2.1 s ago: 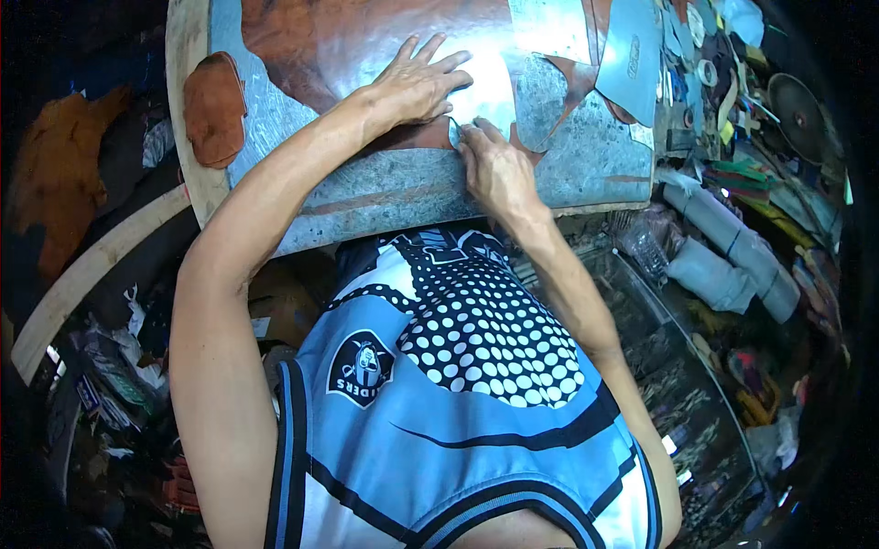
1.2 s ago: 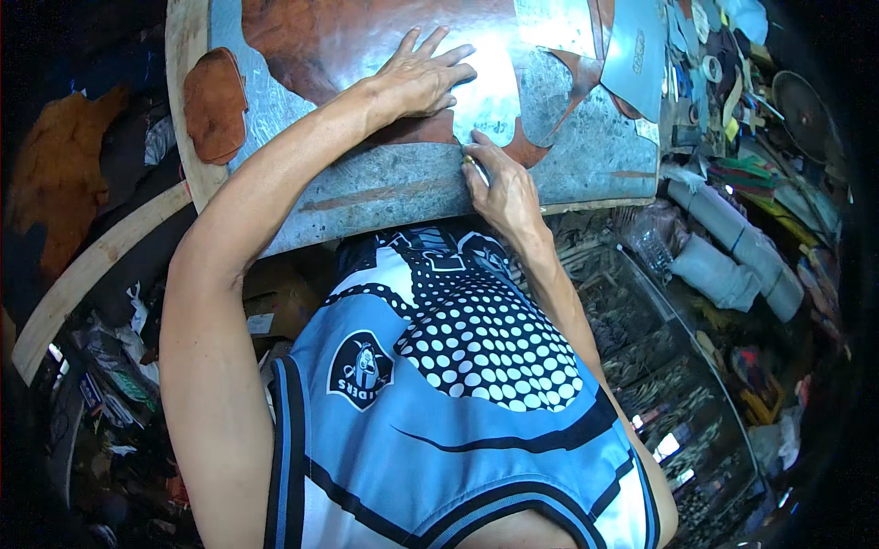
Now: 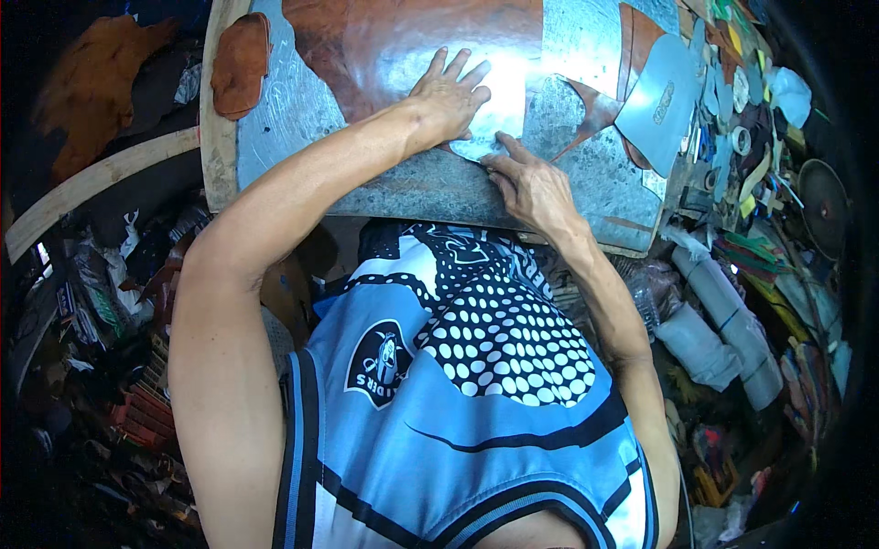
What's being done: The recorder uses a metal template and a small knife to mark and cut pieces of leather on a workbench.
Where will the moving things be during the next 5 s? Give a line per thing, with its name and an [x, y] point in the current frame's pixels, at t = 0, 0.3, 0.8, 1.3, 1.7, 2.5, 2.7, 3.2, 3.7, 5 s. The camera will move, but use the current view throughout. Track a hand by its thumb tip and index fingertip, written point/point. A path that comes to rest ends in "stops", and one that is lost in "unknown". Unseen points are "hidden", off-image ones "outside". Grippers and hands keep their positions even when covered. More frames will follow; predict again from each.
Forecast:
small metal-handled knife: [489, 169] [498, 171] [513, 171] [517, 158] [516, 149] [521, 141] [522, 139] [525, 133] [545, 140] [466, 105]
left hand: [461, 133]/[480, 94] [459, 133]/[476, 97] [457, 132]/[475, 97] [456, 127]/[477, 99] [480, 140]/[479, 104] [487, 146]/[478, 106] [486, 146]/[478, 105] [486, 145]/[476, 105] [490, 147]/[479, 104] [510, 145]/[499, 131]
right hand: [501, 175]/[493, 160] [511, 178]/[500, 163] [528, 174]/[513, 162] [539, 157]/[520, 149] [545, 147]/[515, 143] [540, 131]/[516, 135] [539, 119]/[518, 125] [547, 130]/[525, 127] [556, 141]/[542, 130] [484, 98]/[457, 95]

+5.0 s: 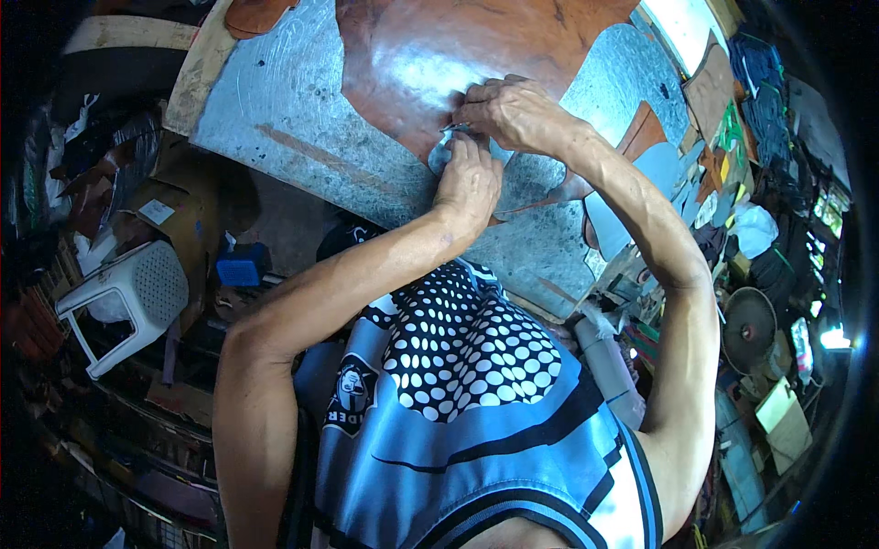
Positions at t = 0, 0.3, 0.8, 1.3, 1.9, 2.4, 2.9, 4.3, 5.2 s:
small metal-handled knife: [460, 126] [464, 121] [497, 102] [502, 98] [510, 98] [517, 98] [527, 107] [527, 154] [505, 204]
left hand: [480, 180]/[476, 163] [480, 174]/[476, 158] [474, 177]/[469, 161] [469, 177]/[467, 161] [466, 178]/[466, 160] [466, 179]/[468, 154] [463, 175]/[480, 144] [459, 171]/[485, 146] [453, 161]/[479, 130]
right hand: [480, 128]/[457, 114] [487, 123]/[465, 111] [508, 108]/[491, 94] [517, 105]/[504, 91] [525, 104]/[513, 88] [532, 108]/[521, 91] [537, 122]/[532, 105] [525, 155]/[531, 141] [499, 197]/[516, 190]

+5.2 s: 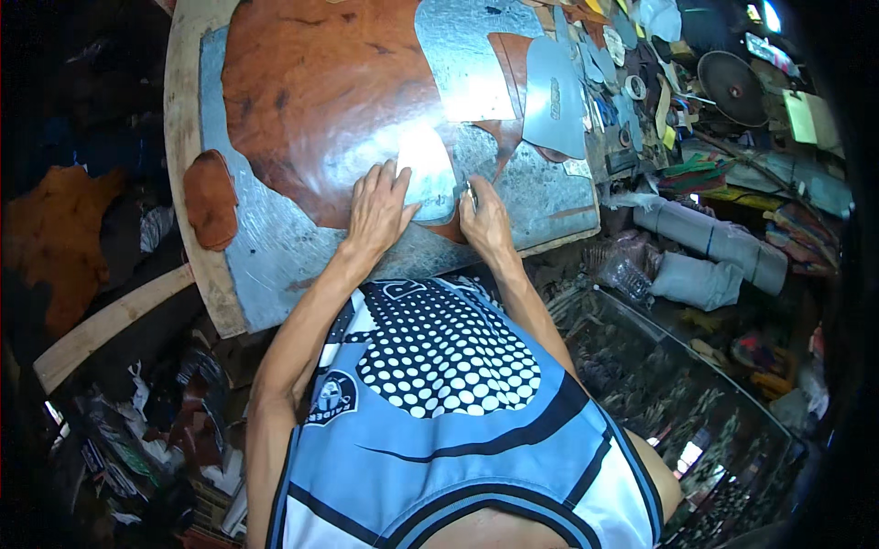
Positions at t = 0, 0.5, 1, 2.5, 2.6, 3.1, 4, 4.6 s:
small metal-handled knife: [472, 196] [473, 180] [505, 210] [518, 167] [522, 168] [514, 167] [522, 168] [528, 168]
small oval metal template: [427, 174] [426, 169] [464, 172] [478, 171] stops
stack of oval brown leather pieces: [210, 199] [210, 199] [210, 199] [207, 205] [206, 193] [208, 195] [207, 183] [431, 167]
left hand: [415, 204]/[409, 172] [410, 217]/[398, 176] [416, 161]/[410, 138] [214, 189]/[184, 174] [243, 202]/[190, 183] [232, 209]/[184, 185] [190, 209]/[181, 195] [394, 198]/[357, 136]
right hand: [464, 197]/[471, 181] [452, 171]/[459, 175] [493, 177]/[492, 178] [509, 165]/[520, 157] [511, 164]/[522, 158] [504, 167]/[515, 157] [506, 152]/[506, 139] [452, 164]/[436, 146]

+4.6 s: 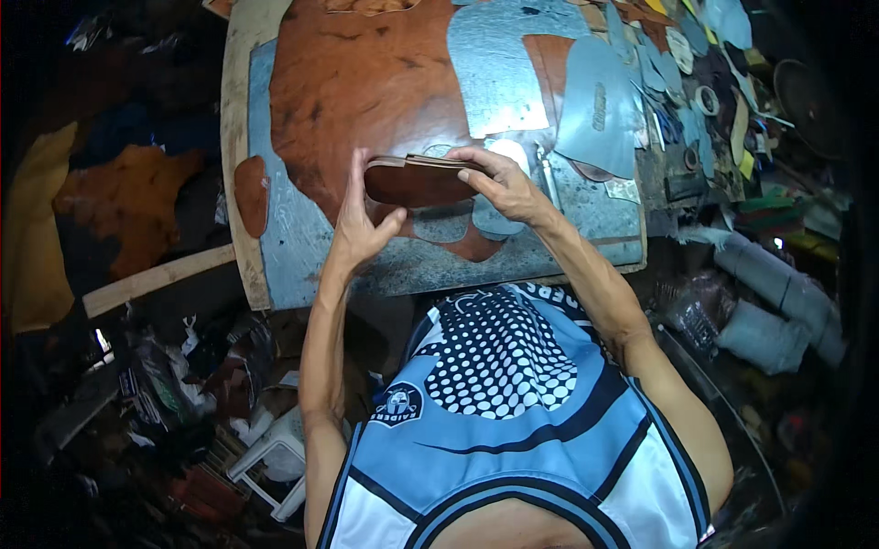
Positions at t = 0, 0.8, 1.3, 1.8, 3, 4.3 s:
stack of oval brown leather pieces: [420, 181] [420, 184] [416, 178] [415, 168] [364, 174] [361, 162]
white marking pen: hidden hidden hidden [481, 156] [432, 160] [403, 166]
left hand: [399, 209]/[360, 148] [406, 170]/[395, 168] [393, 167]/[385, 158] [399, 170]/[382, 159] [378, 181]/[364, 162] [371, 180]/[368, 153]
right hand: [464, 177]/[449, 158] [448, 188]/[439, 166] [445, 181]/[435, 166] [481, 172]/[477, 158] [412, 163]/[410, 161] [390, 168]/[390, 166]

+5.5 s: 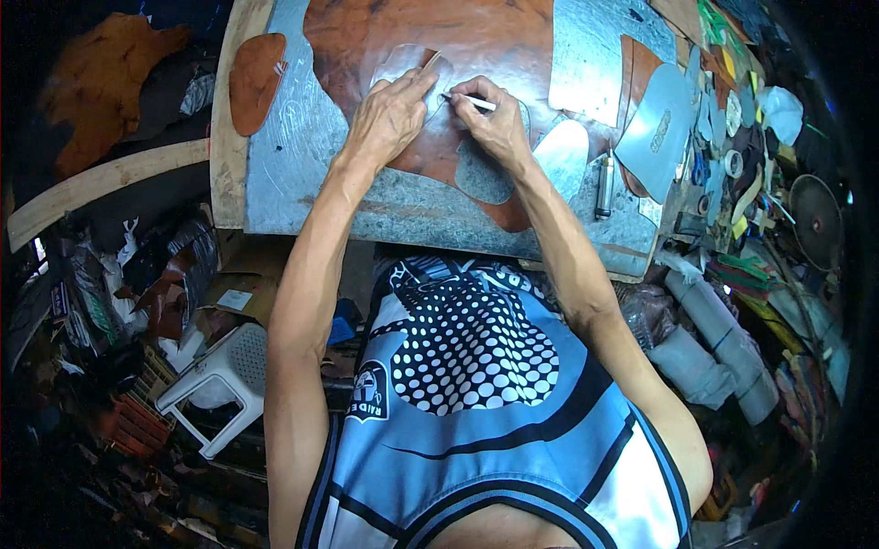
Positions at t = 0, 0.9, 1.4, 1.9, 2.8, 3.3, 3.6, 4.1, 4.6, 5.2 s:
stack of oval brown leather pieces: [416, 77] [416, 79] [410, 80] [415, 85] [411, 100] [409, 102] [417, 122] [311, 96] [339, 135] [261, 123]
oval brown leather piece: [257, 82] [257, 82] [257, 82] [257, 82] [257, 82] [257, 82] [257, 82] [267, 77] [275, 85] [273, 121]
white marking pen: [471, 102] [469, 107] [463, 110] [484, 101] [506, 143] [528, 164] [505, 142] [456, 101] [465, 150] [367, 118]
left hand: [416, 102]/[435, 69] [422, 103]/[430, 71] [420, 100]/[428, 71] [419, 108]/[429, 71] [398, 84]/[397, 41] [417, 79]/[405, 65] [439, 105]/[439, 88] [258, 59]/[249, 47] [274, 51]/[267, 38] [267, 67]/[286, 60]
right hand: [459, 99]/[453, 97] [454, 102]/[453, 100] [448, 105]/[450, 103] [466, 92]/[462, 96] [511, 108]/[504, 131] [531, 126]/[511, 135] [488, 106]/[489, 63] [428, 97]/[429, 85] [436, 143]/[436, 131] [343, 122]/[345, 123]

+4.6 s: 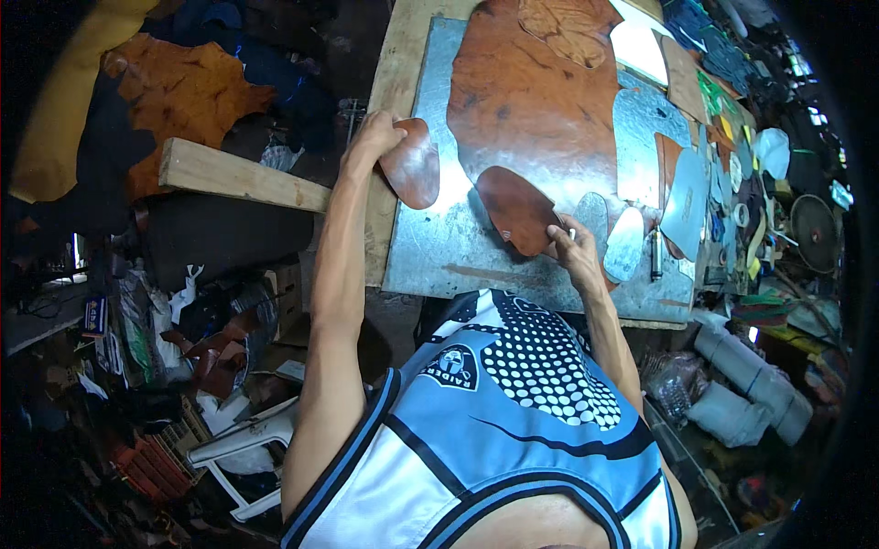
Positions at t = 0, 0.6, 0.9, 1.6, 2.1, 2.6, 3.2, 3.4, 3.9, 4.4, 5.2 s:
stack of oval brown leather pieces: [518, 211] [437, 191] [434, 191] [443, 175] [495, 148] [602, 161] [709, 159] [687, 112] [656, 105] stops
oval brown leather piece: [411, 163] [420, 194] [427, 196] hidden hidden hidden hidden hidden hidden hidden hidden
white marking pen: [569, 232] [492, 204] [486, 203] [498, 165] [519, 193] [602, 200] [702, 187] [683, 134] [656, 119] [698, 218] hidden
left hand: [404, 133]/[394, 119] [406, 146]/[415, 143] [414, 165]/[411, 149] [420, 192]/[420, 169] [453, 172]/[446, 153] [562, 180]/[555, 159] [563, 218]/[563, 189] [563, 221]/[560, 190] unknown
right hand: [549, 227]/[545, 218] [472, 205]/[472, 206] [466, 204]/[461, 202] [469, 166]/[464, 157] [501, 185]/[494, 171] [595, 186]/[594, 176] [697, 178]/[693, 172] [677, 127]/[673, 121] [651, 115]/[649, 120] [698, 222]/[700, 221] [642, 250]/[652, 231]

